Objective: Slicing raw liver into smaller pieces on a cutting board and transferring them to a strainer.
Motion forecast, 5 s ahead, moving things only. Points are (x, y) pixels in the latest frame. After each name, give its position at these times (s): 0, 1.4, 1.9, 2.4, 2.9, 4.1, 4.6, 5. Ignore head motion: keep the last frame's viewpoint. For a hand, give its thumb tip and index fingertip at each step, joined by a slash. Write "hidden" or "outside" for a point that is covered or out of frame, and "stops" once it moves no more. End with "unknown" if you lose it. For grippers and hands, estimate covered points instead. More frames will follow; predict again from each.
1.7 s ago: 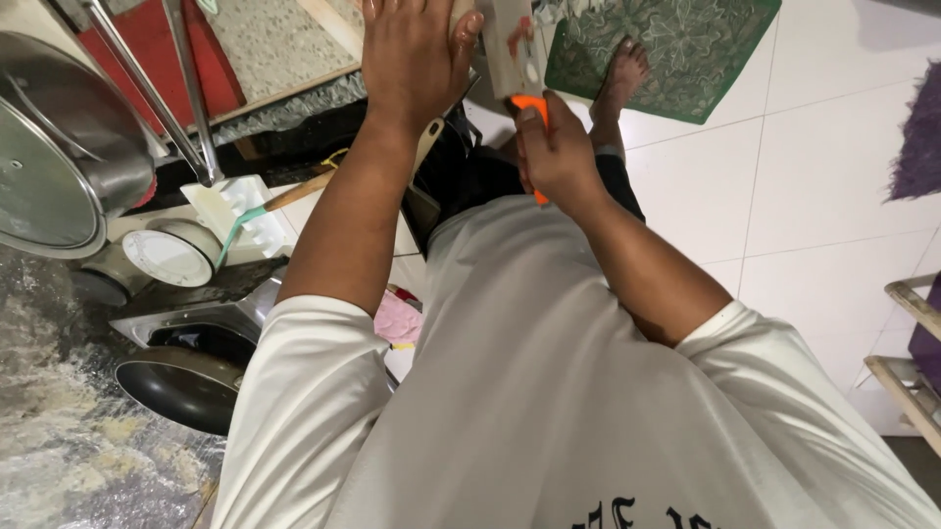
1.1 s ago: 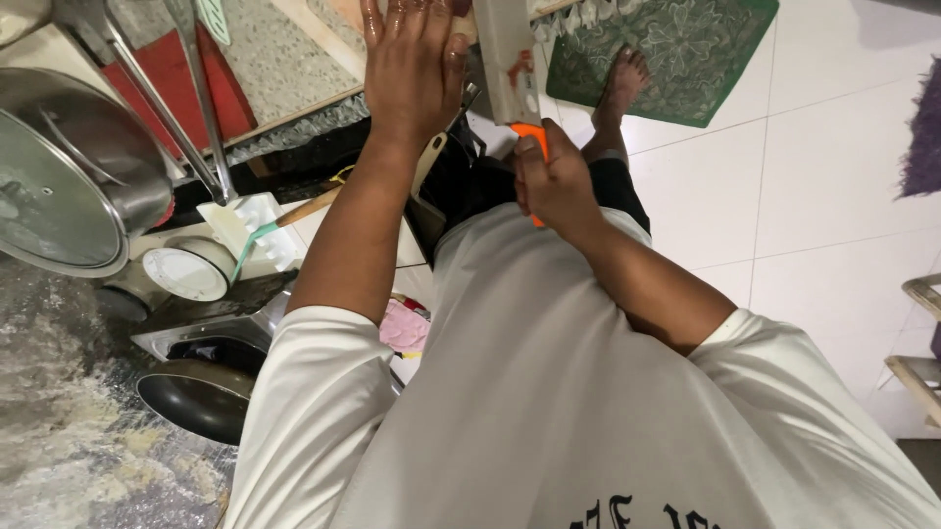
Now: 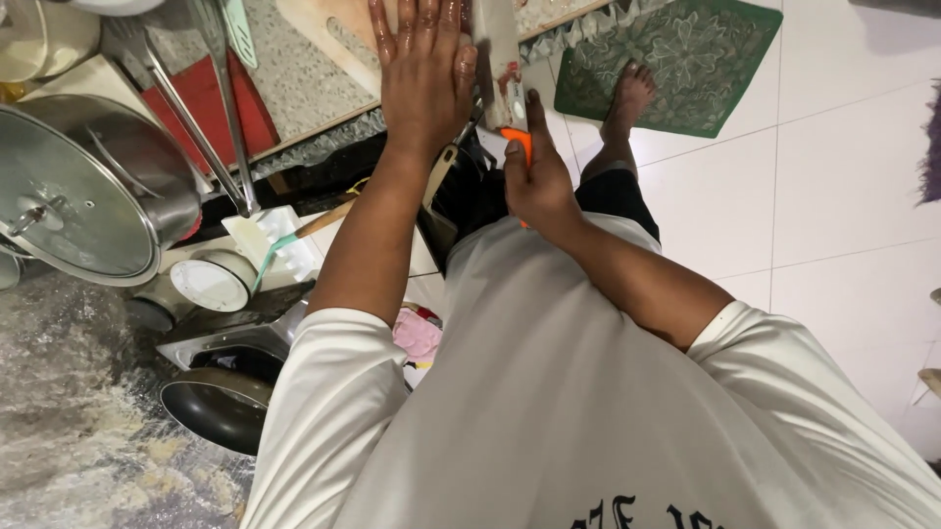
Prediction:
cleaver with orange handle: (503, 85) (498, 76) (494, 65) (484, 41) (481, 45) (488, 84) (494, 103) (499, 102)
right hand: (514, 144)/(536, 95) (510, 133)/(535, 86) (506, 125)/(530, 80) (491, 99)/(488, 111) (491, 95)/(487, 106) (476, 96)/(480, 100) (491, 112)/(496, 114) (501, 126)/(515, 123)

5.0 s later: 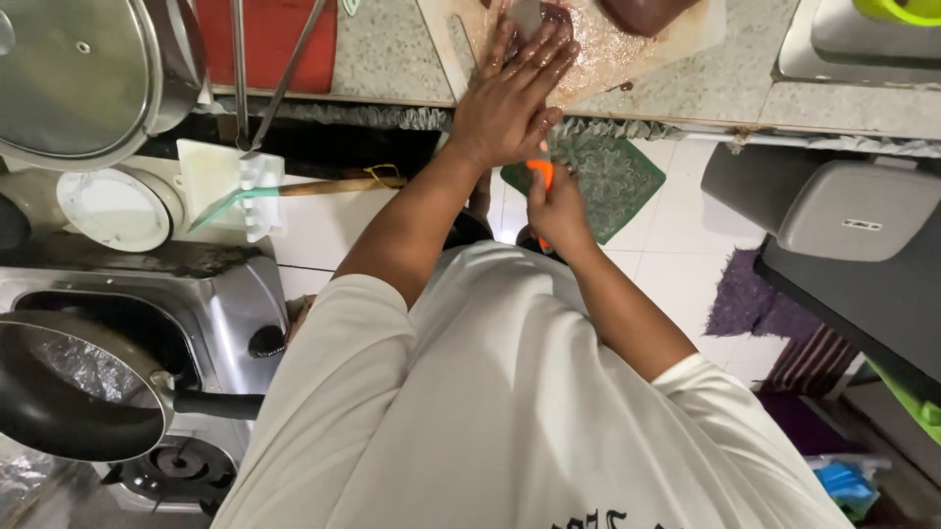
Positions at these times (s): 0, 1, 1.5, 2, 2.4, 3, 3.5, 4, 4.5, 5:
cleaver with orange handle: (540, 154) (557, 152) (677, 128) (866, 65) outside outside outside outside outside outside
thin liver slice: (547, 23) (529, 80) (493, 44) (513, 40) (493, 22) hidden hidden hidden hidden hidden
thin liver slice: hidden (540, 38) (540, 38) (540, 38) (540, 38) (540, 38) (532, 46) (512, 28) outside hidden
left hand: (561, 109)/(576, 44) (512, 85)/(512, 48) (512, 44)/(510, 38) (535, 56)/(518, 19) (515, 17)/(512, 2) outside (543, 51)/(513, 13) (535, 14)/(528, 10) outside (604, 10)/outside
right hand: (538, 174)/(541, 175) (576, 205)/(568, 227) (675, 197)/(659, 217) (873, 140)/(855, 164) outside outside outside outside outside outside

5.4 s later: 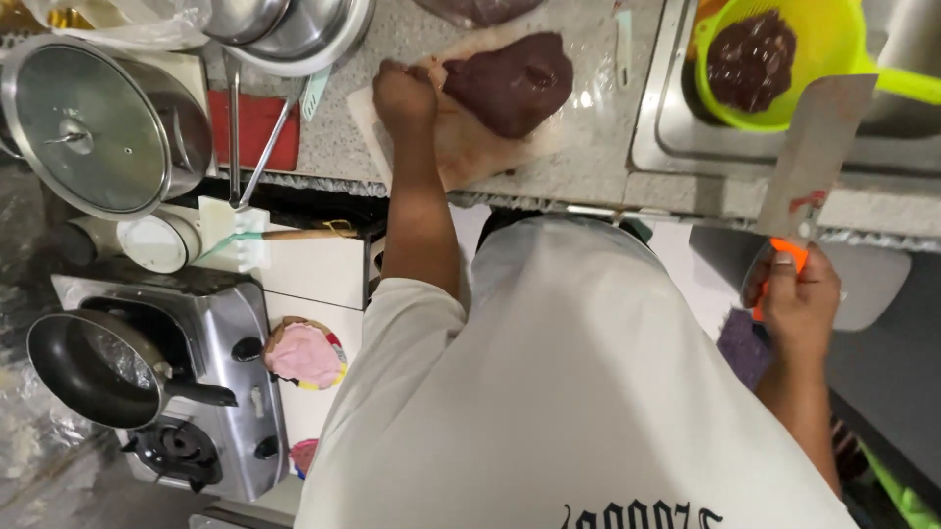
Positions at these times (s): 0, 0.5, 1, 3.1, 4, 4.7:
cleaver with orange handle: (809, 179) (681, 228) (586, 225) (500, 199) stops
small liver chunk: (400, 81) (452, 163) (443, 159) hidden hidden hidden
left hand: (412, 73)/(407, 79) (453, 127)/(444, 128) (404, 150)/(402, 134) unknown
right hand: (785, 252)/(769, 263) (672, 289)/(663, 294) (603, 287)/(595, 282) (517, 230)/(504, 215) stops

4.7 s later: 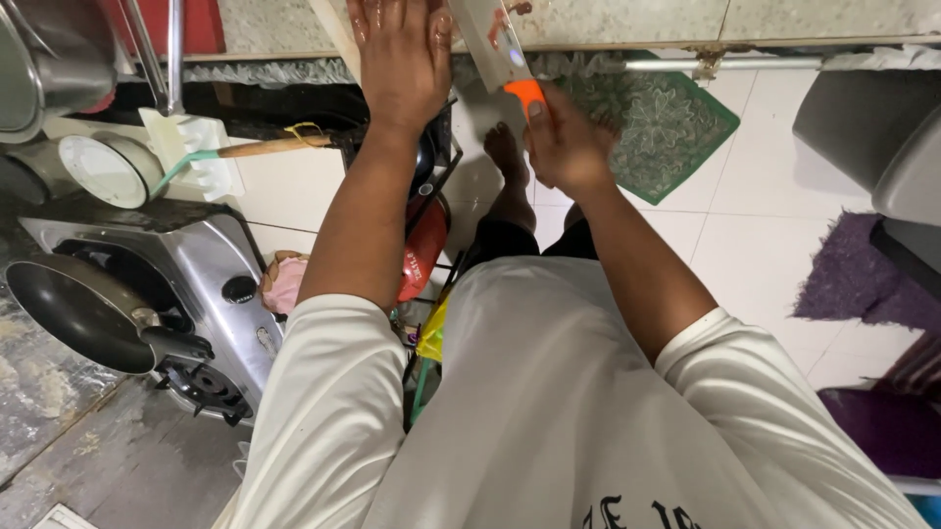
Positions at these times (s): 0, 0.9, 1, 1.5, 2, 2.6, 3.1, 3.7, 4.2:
cleaver with orange handle: (496, 44) (480, 43) (477, 42) (472, 36) (466, 42) (453, 34) (444, 32) (449, 99) (553, 154)
left hand: (443, 19)/outside (446, 27)/outside (446, 27)/(437, 2) (480, 53)/outside (479, 44)/outside (480, 36)/outside (472, 31)/outside (455, 7)/outside unknown
right hand: (533, 100)/(510, 83) (512, 100)/(491, 84) (512, 97)/(489, 83) (507, 98)/(485, 82) (500, 102)/(487, 89) (479, 94)/(471, 88) (474, 91)/(471, 89) (462, 116)/(459, 108) (596, 237)/(582, 220)

